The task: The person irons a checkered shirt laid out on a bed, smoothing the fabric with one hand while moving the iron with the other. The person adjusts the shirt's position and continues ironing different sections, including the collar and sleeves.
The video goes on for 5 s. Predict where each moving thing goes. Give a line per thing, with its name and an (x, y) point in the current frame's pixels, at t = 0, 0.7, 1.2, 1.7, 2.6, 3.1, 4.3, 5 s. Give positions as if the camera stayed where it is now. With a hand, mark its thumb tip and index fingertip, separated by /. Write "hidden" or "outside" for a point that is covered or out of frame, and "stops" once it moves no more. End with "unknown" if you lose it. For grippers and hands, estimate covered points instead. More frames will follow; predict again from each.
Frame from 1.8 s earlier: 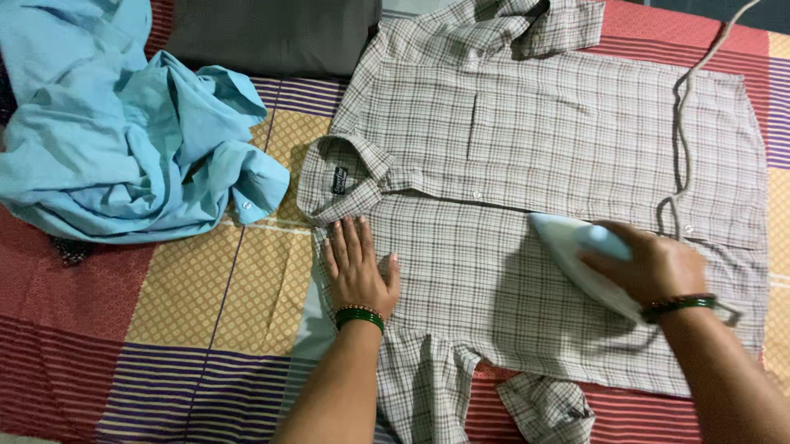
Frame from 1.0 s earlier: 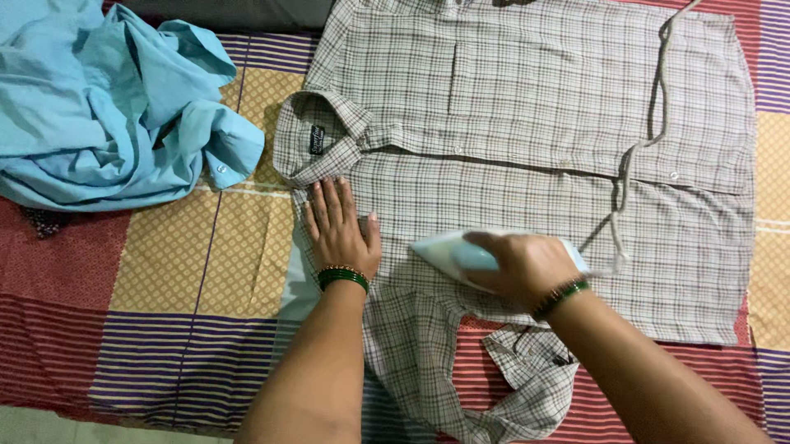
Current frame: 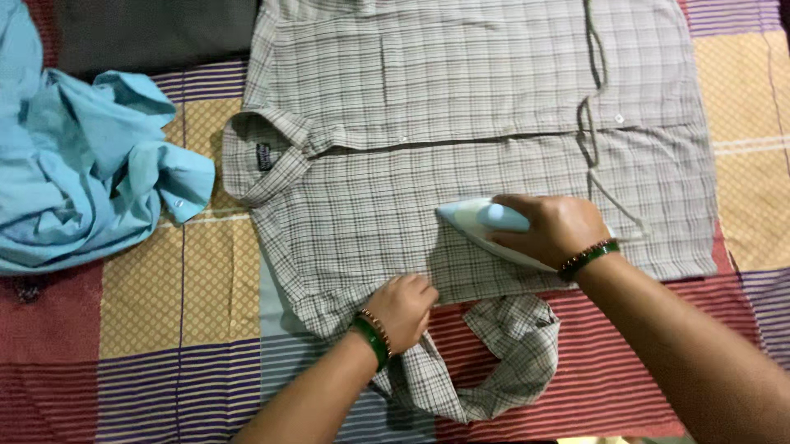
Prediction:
blue and white clothes iron: (509, 232) (520, 256) (673, 250) (702, 196) (719, 151) (711, 226) (573, 155) (751, 131)
grey checkered shirt: (469, 146) (477, 127) stops
left hand: (425, 312)/(429, 302) (455, 173)/(427, 134) (461, 178)/(428, 136) (465, 180)/(432, 137) (460, 182)/(428, 140) (461, 178)/(430, 135) (463, 173)/(430, 136) (464, 181)/(437, 141)
right hand: (488, 238)/(495, 201) (493, 297)/(478, 256) (644, 267)/(627, 230) (692, 169)/(723, 159) (720, 114)/(753, 109) (699, 195)/(725, 199) (533, 171)/(546, 142) (715, 136)/(734, 99)

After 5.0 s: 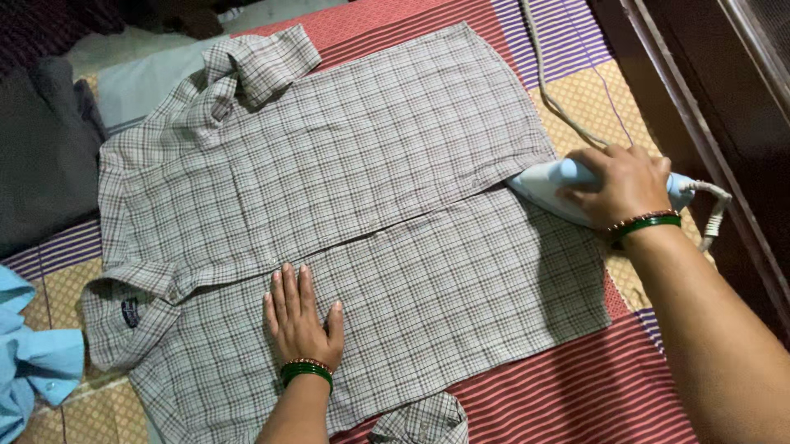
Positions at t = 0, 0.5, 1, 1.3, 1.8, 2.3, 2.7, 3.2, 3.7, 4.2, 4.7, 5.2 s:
blue and white clothes iron: (592, 192) (534, 209) (437, 234) (551, 231) (579, 201) (585, 217) (593, 165) (525, 171) (557, 213) (560, 195) (578, 229) (586, 227)
right hand: (564, 202)/(570, 164) (514, 229)/(508, 194) (409, 253)/(404, 222) (516, 232)/(530, 202) (563, 174)/(597, 160) (569, 184)/(604, 177) (575, 138)/(618, 123) (513, 138)/(547, 135) (539, 186)/(574, 178) (546, 163)/(581, 158) (565, 196)/(602, 196) (579, 195)/(617, 191)

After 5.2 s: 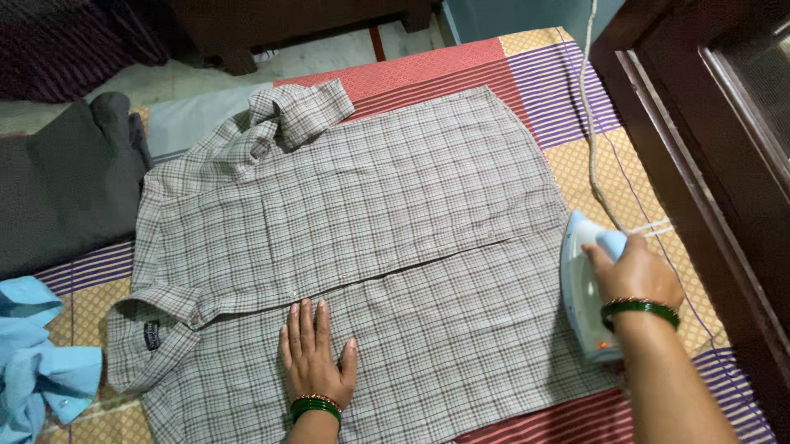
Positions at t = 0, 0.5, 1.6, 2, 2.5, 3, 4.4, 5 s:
blue and white clothes iron: (595, 281) (537, 361) (573, 359) (605, 267) (609, 312) (610, 302) (596, 341) (605, 261)
right hand: (588, 249)/(627, 248) (513, 377)/(514, 331) (554, 356)/(563, 320) (588, 241)/(614, 229) (592, 288)/(624, 283) (595, 277)/(629, 269) (583, 335)/(598, 308) (613, 260)/(621, 235)

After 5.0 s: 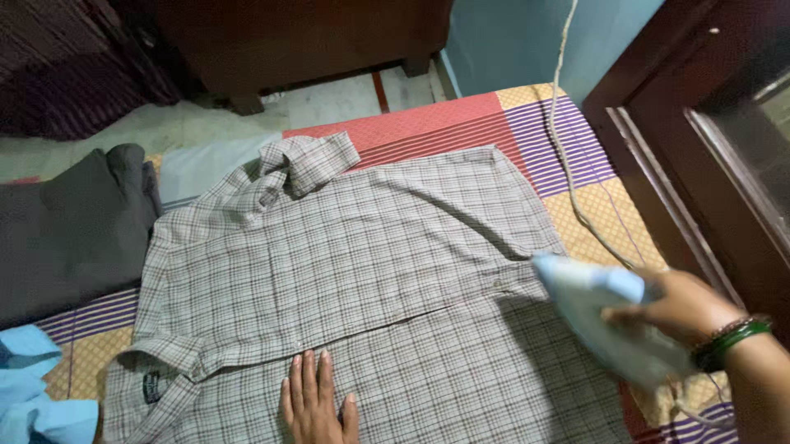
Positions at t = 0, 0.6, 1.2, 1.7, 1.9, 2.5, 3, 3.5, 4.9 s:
blue and white clothes iron: (607, 314) (565, 127) (561, 140) stops
grey checkered shirt: (373, 318) (373, 318) (373, 318) (373, 318) (373, 318) (383, 335) (400, 384) (405, 441) (430, 386)
left hand: (349, 393)/(321, 358) (347, 393)/(323, 359) (345, 398)/(319, 363) (346, 406)/(316, 366) (346, 406)/(315, 363) outside (259, 407)/(255, 396) (276, 376)/(243, 323) outside
right hand: (615, 315)/(623, 288) (554, 151)/(576, 130) (564, 200)/(590, 191) (400, 440)/(413, 401) outside/(409, 405) outside/(405, 415) outside/(247, 414) outside (349, 115)/(331, 60)

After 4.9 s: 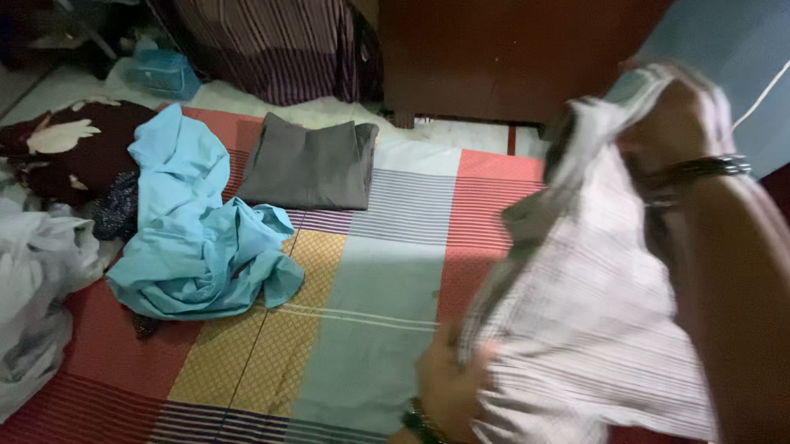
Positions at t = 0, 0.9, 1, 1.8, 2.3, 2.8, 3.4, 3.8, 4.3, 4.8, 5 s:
grey checkered shirt: (592, 296) (502, 315) (502, 316) (492, 308) (492, 282) (497, 271) (500, 281) (495, 276) (492, 289) (492, 291) (493, 298)
left hand: (489, 350)/(477, 336) (336, 370)/(329, 367) (321, 365)/(310, 362) (430, 278)/(391, 258) (432, 278)/(395, 259) stops
right hand: (615, 105)/(619, 73) (397, 209)/(399, 182) (397, 218)/(401, 185) (586, 195)/(585, 183) (458, 200)/(454, 190) (428, 205)/(415, 192) (592, 207)/(606, 196) (509, 252)/(515, 245) (544, 272)/(552, 279) (538, 268)/(543, 261) (615, 219)/(611, 211)

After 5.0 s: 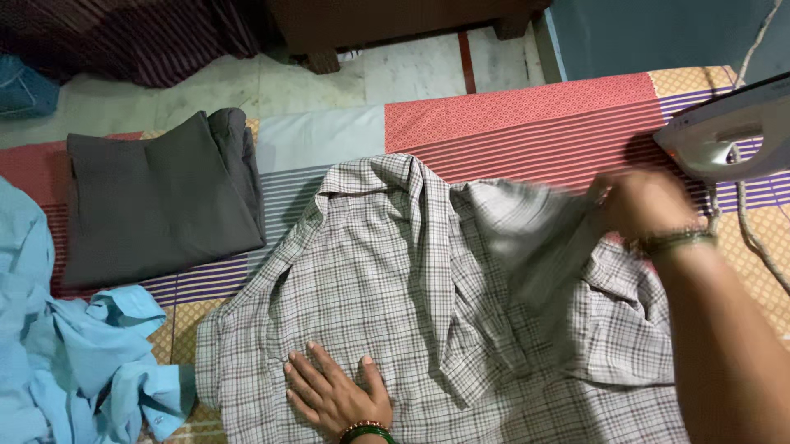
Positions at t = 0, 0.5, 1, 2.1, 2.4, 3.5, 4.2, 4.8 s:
grey checkered shirt: (457, 321) (470, 312) (471, 310) (465, 308) (468, 302) (458, 295) (462, 296) (454, 310)
right hand: (599, 209)/(591, 194) (556, 191)/(556, 169) (430, 223)/(451, 230) (290, 229)/(266, 198) (271, 246)/(253, 230) (455, 152)/(454, 149) (531, 160)/(569, 125) (565, 260)/(593, 250)

